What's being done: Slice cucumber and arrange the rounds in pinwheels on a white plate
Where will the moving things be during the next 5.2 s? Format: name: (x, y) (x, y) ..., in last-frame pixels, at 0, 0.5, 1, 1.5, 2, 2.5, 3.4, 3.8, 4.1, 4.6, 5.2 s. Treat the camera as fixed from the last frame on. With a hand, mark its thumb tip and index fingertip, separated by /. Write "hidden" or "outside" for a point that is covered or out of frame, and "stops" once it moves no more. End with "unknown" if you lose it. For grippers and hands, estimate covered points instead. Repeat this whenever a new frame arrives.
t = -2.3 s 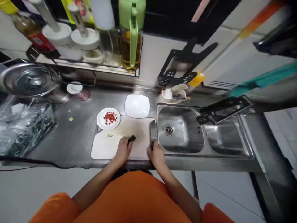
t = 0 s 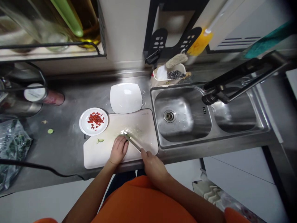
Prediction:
kitchen knife with black handle: (135, 144) (136, 145) (136, 144) (134, 142) (131, 139) (130, 135) (137, 146) (137, 146) (136, 145) (133, 141) (132, 137)
right hand: (149, 160)/(142, 150) (151, 161)/(143, 153) (150, 159)/(144, 156) (147, 155)/(142, 155) (143, 151)/(140, 148) (142, 149)/(138, 146) (153, 162)/(146, 157) (152, 162)/(146, 157) (151, 160)/(145, 158) (147, 154)/(142, 152) (144, 151)/(139, 148)

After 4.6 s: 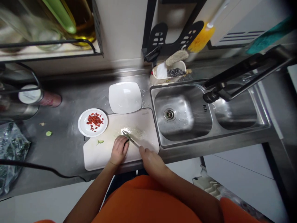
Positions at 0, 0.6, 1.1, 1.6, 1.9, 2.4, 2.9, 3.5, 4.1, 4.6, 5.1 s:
kitchen knife with black handle: (134, 141) (132, 137) (138, 146) (138, 147) (137, 145) (135, 142) (131, 137) (137, 146) (138, 147) (137, 146) (134, 141)
right hand: (148, 155)/(143, 152) (145, 151)/(140, 148) (153, 162)/(147, 158) (154, 162)/(147, 158) (153, 160)/(147, 158) (149, 157)/(144, 155) (142, 150)/(138, 147) (152, 161)/(146, 158) (154, 163)/(147, 159) (152, 161)/(146, 158) (147, 155)/(142, 152)

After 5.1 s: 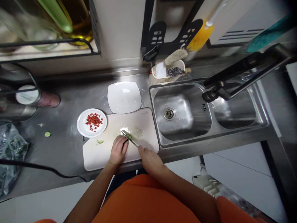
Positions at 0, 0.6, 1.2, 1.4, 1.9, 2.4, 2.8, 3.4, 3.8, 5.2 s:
kitchen knife with black handle: (133, 141) (137, 137) (136, 145) (136, 146) (136, 145) (132, 141) (129, 137) (137, 146) (137, 147) (129, 137)
round cucumber slice: (129, 136) (134, 133) (139, 132) stops
right hand: (146, 154)/(141, 151) (148, 150)/(143, 146) (151, 161)/(145, 157) (151, 161)/(145, 158) (150, 159)/(145, 157) (146, 155)/(141, 151) (140, 149)/(136, 146) (152, 161)/(146, 157) (152, 163)/(146, 159) (140, 149)/(136, 146)

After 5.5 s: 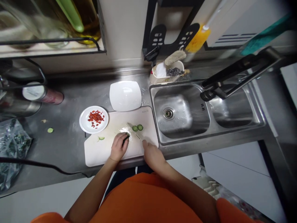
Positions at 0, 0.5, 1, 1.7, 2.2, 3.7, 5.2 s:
kitchen knife with black handle: (138, 134) (137, 143) (136, 143) (130, 135) (136, 136) (132, 138) (148, 147)
dark green cucumber piece: (126, 138) (125, 139) (125, 138) (125, 138) (125, 138) (125, 139) (92, 144)
left hand: (127, 140)/(128, 135) (126, 140)/(127, 136) (126, 140)/(127, 136) (126, 140)/(128, 136) (126, 140)/(127, 136) (126, 139)/(127, 136) (138, 154)/(138, 142)
right hand: (149, 149)/(144, 144) (150, 157)/(145, 155) (149, 155)/(144, 154) (140, 147)/(136, 145) (148, 150)/(143, 146) (143, 149)/(138, 146) (148, 148)/(143, 144)

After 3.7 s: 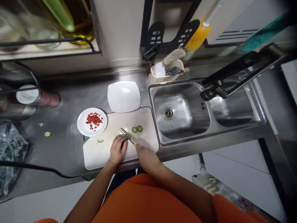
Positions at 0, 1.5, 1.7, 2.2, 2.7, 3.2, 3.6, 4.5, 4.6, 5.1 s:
kitchen knife with black handle: (131, 139) (148, 149) (148, 150) (140, 145) (138, 143) (135, 142) (132, 144) (131, 144) (131, 144) (137, 147)
dark green cucumber piece: (124, 141) (91, 148) stops
left hand: (126, 141)/(127, 138) (138, 156)/(137, 145) (137, 155)/(139, 150) (120, 135)/(122, 132) (121, 138)/(118, 135) (120, 137)/(119, 133) stops
right hand: (143, 151)/(138, 148) (148, 150)/(143, 146) (150, 150)/(144, 148) (151, 152)/(149, 153) (149, 153)/(146, 151) (147, 153)/(141, 149) (143, 153)/(138, 150) (142, 153)/(137, 151) (142, 153)/(137, 150) (151, 159)/(144, 155)

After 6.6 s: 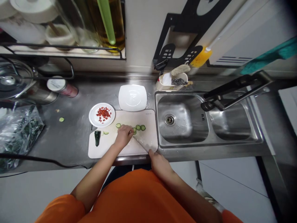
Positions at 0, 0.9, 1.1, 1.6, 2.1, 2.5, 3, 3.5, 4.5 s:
kitchen knife with black handle: (143, 146) (135, 141) (135, 140) (134, 140) (137, 142) (139, 144) (140, 145) (143, 146) (137, 139)
round cucumber slice: (135, 130) (135, 130) (135, 130) (135, 130) (135, 130) (135, 130) (135, 130) (133, 131) (127, 129)
left hand: (132, 131)/(133, 132) (125, 134)/(125, 130) (124, 134)/(125, 130) (125, 133)/(125, 130) (125, 132)/(125, 130) (119, 128)/(120, 127) (129, 130)/(131, 125) (133, 131)/(134, 130) (126, 131)/(125, 128)
right hand: (156, 161)/(150, 157) (144, 152)/(139, 148) (144, 152)/(139, 148) (143, 151)/(138, 149) (147, 156)/(142, 151) (152, 159)/(145, 154) (154, 161)/(147, 156) (156, 165)/(149, 156) (146, 150)/(142, 146)

